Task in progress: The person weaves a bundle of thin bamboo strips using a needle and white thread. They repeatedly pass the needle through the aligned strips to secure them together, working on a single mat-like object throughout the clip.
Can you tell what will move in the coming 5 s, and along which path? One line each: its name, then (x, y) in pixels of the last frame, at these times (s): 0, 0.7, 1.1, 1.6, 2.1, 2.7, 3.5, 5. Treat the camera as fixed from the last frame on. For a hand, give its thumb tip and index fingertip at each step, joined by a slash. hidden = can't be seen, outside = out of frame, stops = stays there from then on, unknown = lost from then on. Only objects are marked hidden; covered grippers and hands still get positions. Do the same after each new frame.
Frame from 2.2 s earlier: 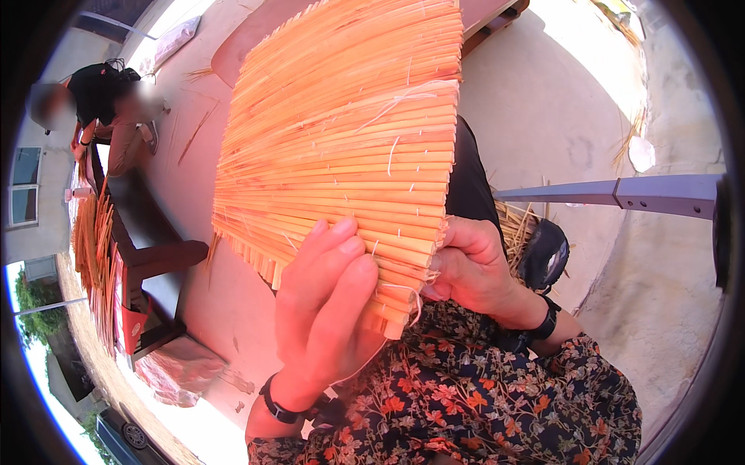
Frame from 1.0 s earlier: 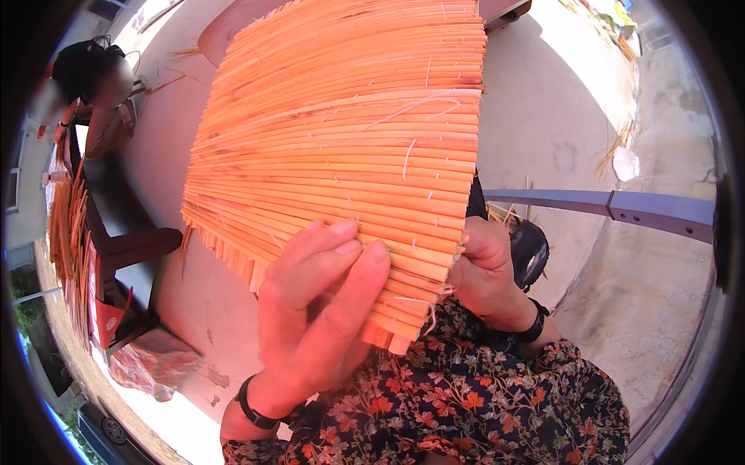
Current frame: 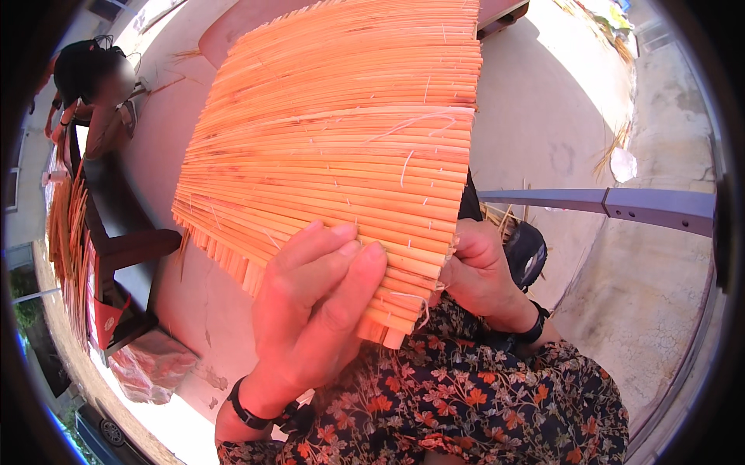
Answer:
bamboo strip mat: (338, 157) (333, 170) (319, 158) (276, 120) (299, 126) (310, 153) (211, 173) (47, 258)
white thread: (424, 314) (390, 332) (371, 341) (309, 289) (364, 313) (363, 312) (273, 311) (89, 411)
left hand: (360, 281)/(381, 251) (356, 290)/(370, 274) (348, 306)/(329, 269) (323, 268)/(274, 227) (352, 274)/(322, 245) (345, 294)/(298, 264) (181, 355)/(138, 291) (65, 393)/(56, 345)
right hand: (435, 263)/(408, 258) (407, 287)/(392, 268) (387, 289)/(375, 271) (337, 250)/(317, 254) (372, 269)/(358, 277) (396, 276)/(360, 273) (351, 297)/(348, 303) (88, 391)/(63, 382)

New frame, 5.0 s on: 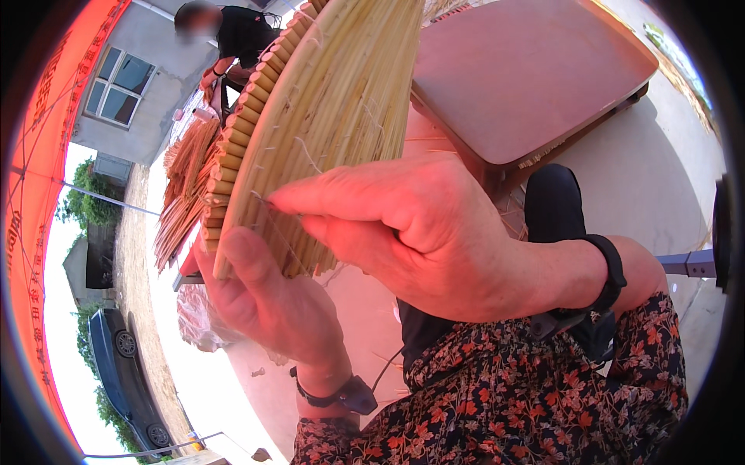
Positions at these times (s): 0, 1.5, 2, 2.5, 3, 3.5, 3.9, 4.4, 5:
bamboo strip mat: (314, 116) (455, 213) (450, 210) (451, 211) (449, 212) (452, 211) (452, 209) (437, 202) (445, 202)
sewing needle: hidden (467, 297) (454, 305) (457, 302) (456, 303) (460, 306) (465, 297) (450, 279) hidden
white thread: (291, 250) (488, 341) (476, 353) (479, 352) (480, 351) (480, 339) (479, 329) (479, 317) (496, 313)
left hand: (220, 235)/(228, 197) (464, 303)/(466, 288) (449, 306)/(451, 292) (454, 309)/(451, 294) (456, 306)/(450, 290) (469, 316)/(449, 290) (466, 303)/(456, 284) (468, 291)/(450, 270) (465, 287)/(467, 273)
right hand: (318, 229)/(283, 202) (512, 289)/(498, 300) (507, 293)/(491, 294) (505, 290)/(491, 292) (504, 295)/(487, 287) (499, 304)/(482, 282) (504, 293)/(488, 279) (499, 279)/(498, 277) (501, 273)/(484, 260)

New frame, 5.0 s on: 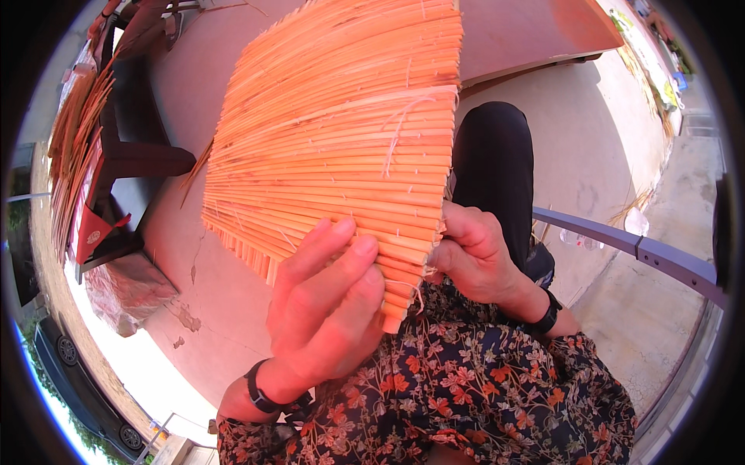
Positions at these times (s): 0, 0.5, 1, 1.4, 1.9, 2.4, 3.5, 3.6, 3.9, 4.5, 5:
bamboo strip mat: (340, 145) (350, 145) (348, 141) (328, 122) (290, 135) (289, 133) (376, 120) (382, 117) (408, 114) (416, 129) (413, 132)
white thread: (418, 300) (426, 289) (433, 280) hidden hidden hidden hidden hidden hidden hidden hidden
left hand: (373, 274)/(377, 268) (400, 269)/(405, 262) (390, 264)/(394, 260) (406, 276)/(409, 261) (418, 269)/(416, 252) (417, 259)/(420, 249) (407, 263)/(416, 259) (409, 258)/(420, 253) (415, 244)/(425, 228) (405, 263)/(425, 225) (399, 253)/(424, 226)
right hand: (423, 246)/(398, 224) (438, 235)/(416, 224) (431, 235)/(406, 218) (446, 222)/(424, 201) (463, 192)/(421, 179) (461, 187)/(419, 172) (453, 184)/(429, 165) (458, 182)/(433, 162) (493, 181)/(463, 172) (448, 246)/(430, 248) (448, 253)/(431, 252)

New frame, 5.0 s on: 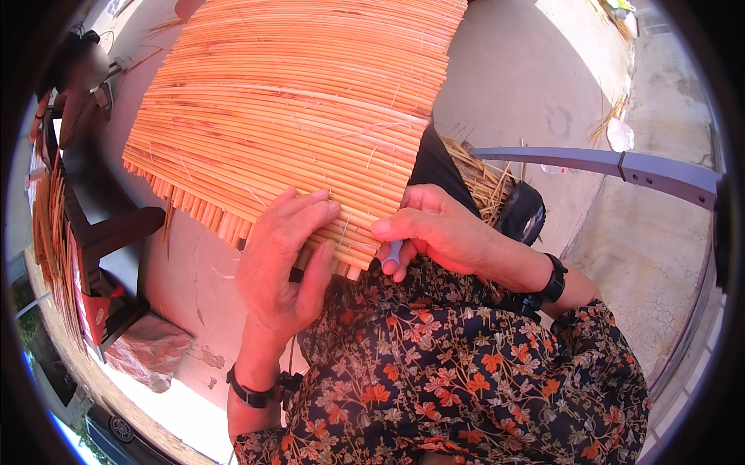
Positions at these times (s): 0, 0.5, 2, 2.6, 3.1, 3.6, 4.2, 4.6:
bamboo strip mat: (293, 119) (295, 117) (297, 109) (291, 113) (289, 107) (115, 38) (252, 46) (311, 101)
sewing needle: (343, 232) (341, 230) (330, 221) (330, 220) (330, 220) (330, 220) (330, 220) (344, 220)
left hand: (324, 239)/(329, 206) (364, 281)/(339, 215) (331, 243)/(321, 217) (300, 272)/(264, 237) (316, 222)/(331, 191) (48, 176)/(46, 137) (232, 216)/(199, 167) (350, 232)/(368, 203)
right hand: (379, 222)/(366, 226) (378, 222)/(364, 227) (400, 178)/(368, 209) (430, 191)/(441, 190) (426, 181)/(423, 166) (376, 180)/(349, 169) (472, 189)/(460, 163) (460, 147)/(436, 158)

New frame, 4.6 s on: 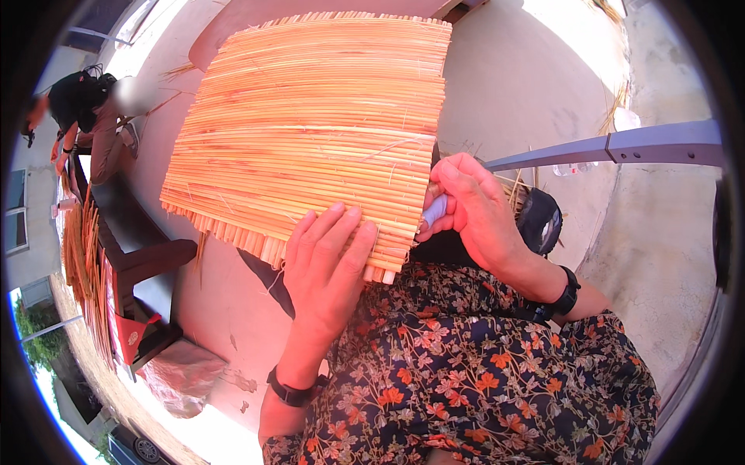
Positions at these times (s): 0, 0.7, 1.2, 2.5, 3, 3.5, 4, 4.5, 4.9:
bamboo strip mat: (314, 139) (322, 141) (321, 137) (316, 130) (303, 115) (303, 115) (312, 124) (309, 125) (309, 144)
sewing needle: (352, 241) (374, 239) hidden (294, 174) (353, 147) (339, 153) (364, 159) (384, 165) (399, 169)
white thread: hidden hidden hidden (362, 197) (363, 190) (382, 205) (390, 117) (404, 115) (374, 177)
left hand: (360, 252)/(371, 224) (362, 257)/(359, 223) (382, 239)/(379, 233) (343, 181)/(334, 178) (345, 158)/(346, 156) (330, 157)/(334, 137) (391, 197)/(389, 201) (381, 178)/(381, 176) (373, 264)/(348, 218)
right hand: (449, 164)/(430, 177) (408, 225)/(387, 205) (404, 227)/(385, 211) (393, 230)/(378, 217) (401, 167)/(382, 136) (347, 152)/(357, 158) unknown

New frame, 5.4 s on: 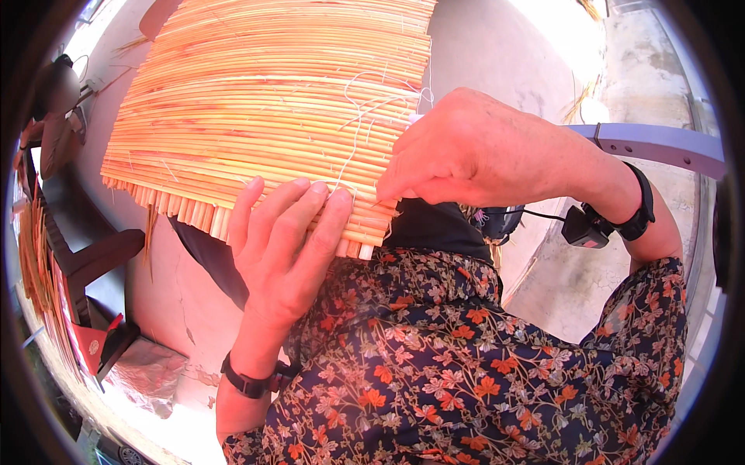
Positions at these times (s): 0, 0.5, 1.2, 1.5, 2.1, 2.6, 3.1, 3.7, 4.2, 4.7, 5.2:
bamboo strip mat: (268, 116) (267, 116) (266, 115) (260, 115) (61, 139) hidden hidden hidden hidden hidden (163, 147)
sewing needle: (376, 202) hidden hidden hidden (239, 174) hidden hidden hidden hidden hidden hidden
white thread: (356, 126) (356, 125) (354, 122) (348, 87) (301, 270) hidden hidden hidden hidden hidden (304, 125)
right hand: (419, 195)/(404, 191) (426, 193)/(398, 189) (412, 190)/(417, 176) (396, 200)/(400, 182) (246, 105)/(266, 119) unknown

